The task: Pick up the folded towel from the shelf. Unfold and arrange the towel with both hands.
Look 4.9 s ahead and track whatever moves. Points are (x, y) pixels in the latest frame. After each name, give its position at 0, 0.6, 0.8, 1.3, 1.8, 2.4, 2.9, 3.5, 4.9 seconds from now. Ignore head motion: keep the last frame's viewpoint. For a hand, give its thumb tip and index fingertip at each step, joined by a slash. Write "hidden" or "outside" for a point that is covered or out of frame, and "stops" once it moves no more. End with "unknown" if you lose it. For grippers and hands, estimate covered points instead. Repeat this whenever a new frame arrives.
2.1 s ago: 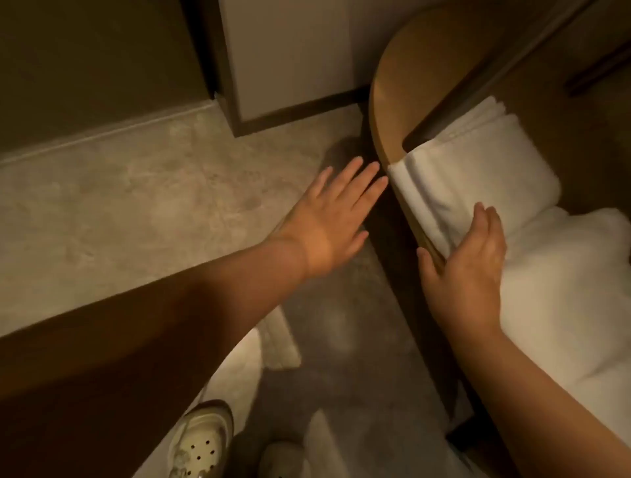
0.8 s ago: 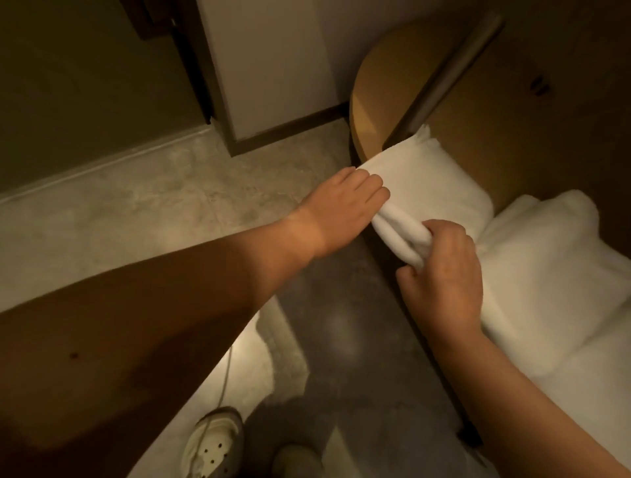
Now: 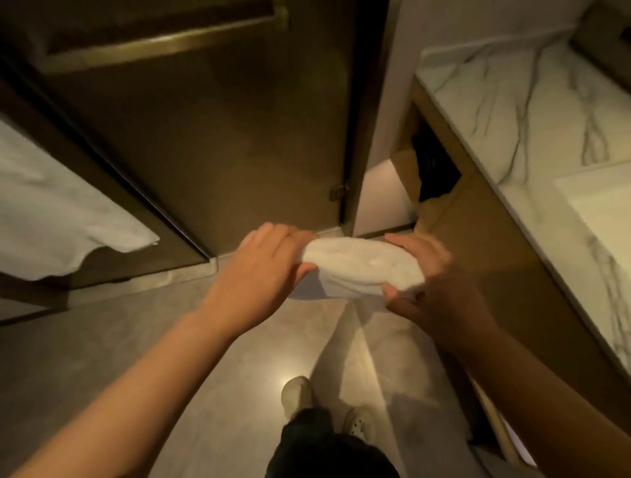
white towel: (353, 267) outside hidden hidden hidden hidden hidden hidden hidden
left hand: (314, 261)/(310, 238) outside unknown

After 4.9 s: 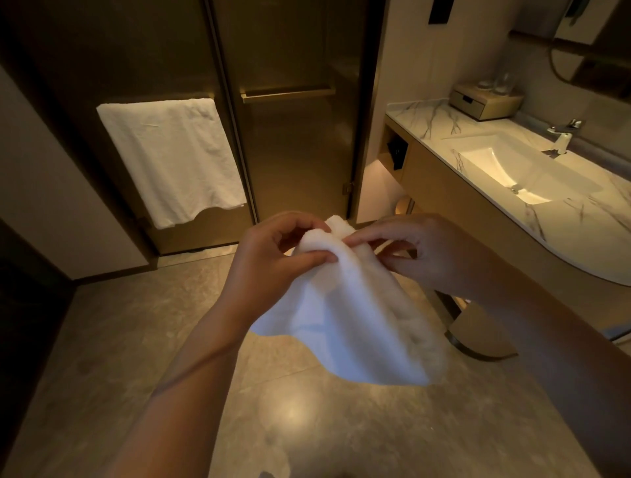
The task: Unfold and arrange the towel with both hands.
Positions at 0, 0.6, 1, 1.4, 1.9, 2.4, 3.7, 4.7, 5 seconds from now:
white towel: (355, 310) (348, 293) (354, 292) (352, 277) (345, 303) (312, 333) (337, 316) (329, 333) (301, 345)
left hand: (333, 251)/(329, 228) (314, 231)/(313, 212) (273, 220)/(274, 206) (256, 224)/(253, 211) (299, 235)/(298, 223) (326, 266)/(326, 248) (304, 294)/(300, 283) (287, 298)/(284, 291) (302, 294)/(301, 284)
right hand: (368, 262)/(339, 234) (379, 238)/(372, 222) (436, 227)/(437, 218) (460, 249)/(457, 242) (449, 294)/(442, 285) (322, 279)/(322, 263) (356, 253)/(349, 241) (348, 266)/(343, 253) (321, 300)/(318, 280)

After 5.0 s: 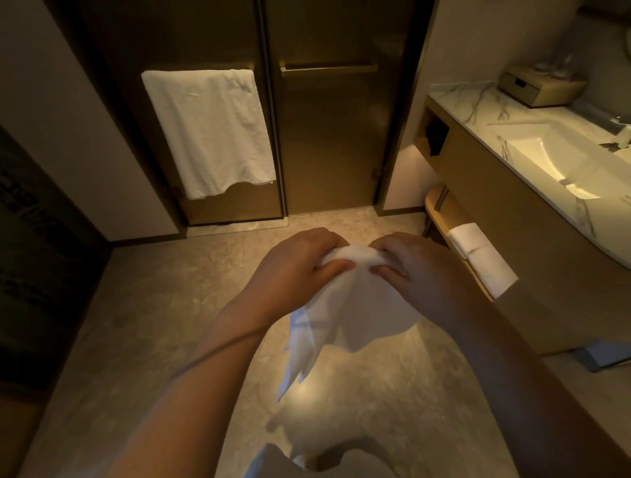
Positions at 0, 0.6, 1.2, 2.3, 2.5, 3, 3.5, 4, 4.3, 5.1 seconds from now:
white towel: (345, 307) (325, 313) (293, 338) (289, 326) (297, 318) (293, 309) (272, 335) (287, 334) (294, 331) (294, 338)
left hand: (351, 259)/(349, 250) (325, 259)/(321, 253) (298, 254)/(319, 259) (280, 259)/(295, 246) (263, 249)/(278, 238) (271, 251)/(277, 244) (282, 257)/(294, 249) (289, 263)/(293, 256) (290, 270)/(295, 274) (296, 292)/(294, 299)
right hand: (369, 266)/(366, 248) (347, 259)/(353, 241) (299, 278)/(315, 255) (320, 260)/(312, 257) (344, 257)/(337, 250) (347, 256)/(348, 237) (293, 265)/(291, 246) (302, 260)/(303, 261) (315, 257)/(315, 255) (324, 252)/(320, 246)

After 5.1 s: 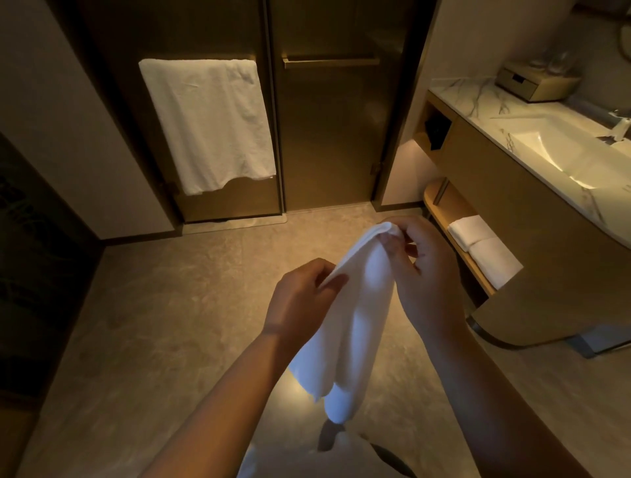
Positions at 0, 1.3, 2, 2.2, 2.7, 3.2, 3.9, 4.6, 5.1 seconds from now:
white towel: (350, 320) (366, 337) (354, 344) (351, 337) (383, 317) (340, 344) (366, 323) (349, 349) (364, 341)
left hand: (343, 275)/(342, 282) (352, 294)/(340, 304) (356, 282)/(364, 279) (353, 282)/(358, 278) (351, 289)/(337, 294) (349, 278)/(356, 268) (339, 286)/(336, 281) (347, 301)/(344, 293) (373, 292)/(367, 292)
right hand: (387, 228)/(378, 224) (394, 251)/(385, 250) (381, 275)/(372, 271) (381, 265)/(370, 262) (429, 250)/(418, 245) (368, 284)/(362, 271) (399, 274)/(390, 262) (387, 284)/(377, 277) (383, 310)/(376, 278)

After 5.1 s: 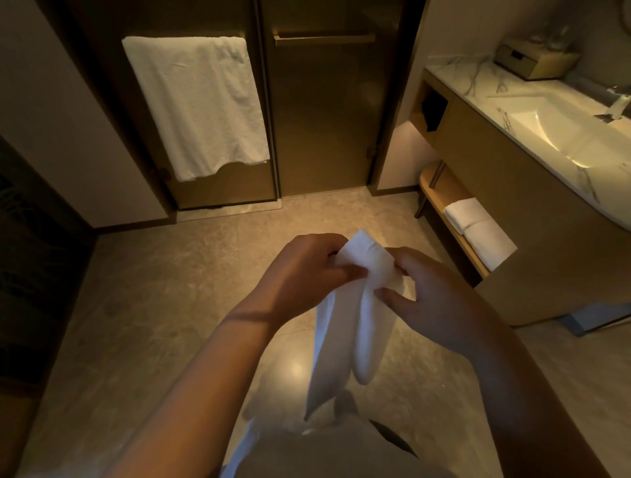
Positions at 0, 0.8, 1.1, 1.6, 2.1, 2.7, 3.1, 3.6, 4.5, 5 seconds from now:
white towel: (353, 317) (353, 326) (356, 313) (329, 340) (343, 326) (334, 302) (335, 307) (337, 302) (333, 324) (335, 305)
left hand: (362, 269)/(356, 269) (348, 268)/(348, 266) (356, 254)/(358, 252) (359, 261)/(363, 259) (347, 259)/(357, 260) (302, 235)/(310, 243) (270, 234)/(277, 233) (240, 229)/(242, 223) (250, 246)/(252, 240) (261, 241)/(271, 240)
right hand: (372, 286)/(365, 254) (377, 254)/(368, 249) (385, 240)/(415, 231) (355, 229)/(353, 237) (371, 238)/(368, 240) (418, 238)/(415, 230) (443, 241)/(443, 236) (470, 240)/(472, 233) (451, 252)/(450, 244) (432, 244)/(429, 241)

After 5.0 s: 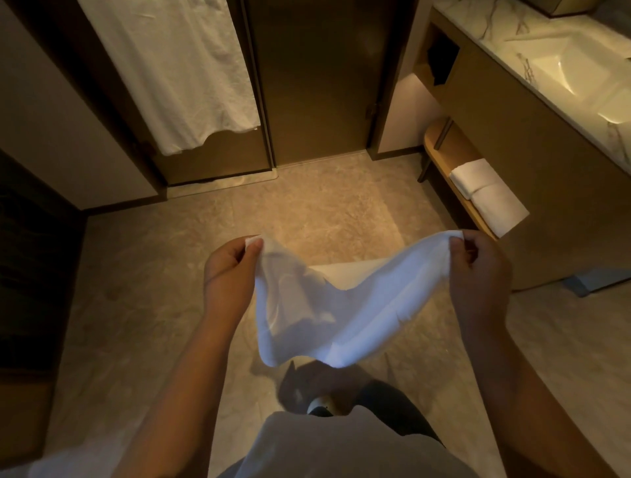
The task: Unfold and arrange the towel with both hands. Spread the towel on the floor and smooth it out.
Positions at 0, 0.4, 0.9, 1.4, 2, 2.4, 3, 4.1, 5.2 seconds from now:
white towel: (345, 310) (378, 279) (440, 202) (417, 153) (357, 115) (362, 83) (392, 66) (338, 113) (331, 185)
left hand: (256, 240)/(268, 239) (309, 216)/(322, 216) (386, 146)/(391, 150) (366, 129)/(373, 123) (319, 80)/(320, 82) (321, 74)/(321, 76) (348, 49)/(351, 48) (313, 108)/(316, 105) (325, 198)/(325, 198)
right hand: (455, 236)/(451, 231) (467, 224)/(464, 220) (500, 156)/(498, 154) (462, 133)/(460, 133) (402, 77)/(400, 78) (404, 65)/(402, 67) (412, 42)/(412, 42) (358, 97)/(357, 99) (346, 195)/(346, 196)

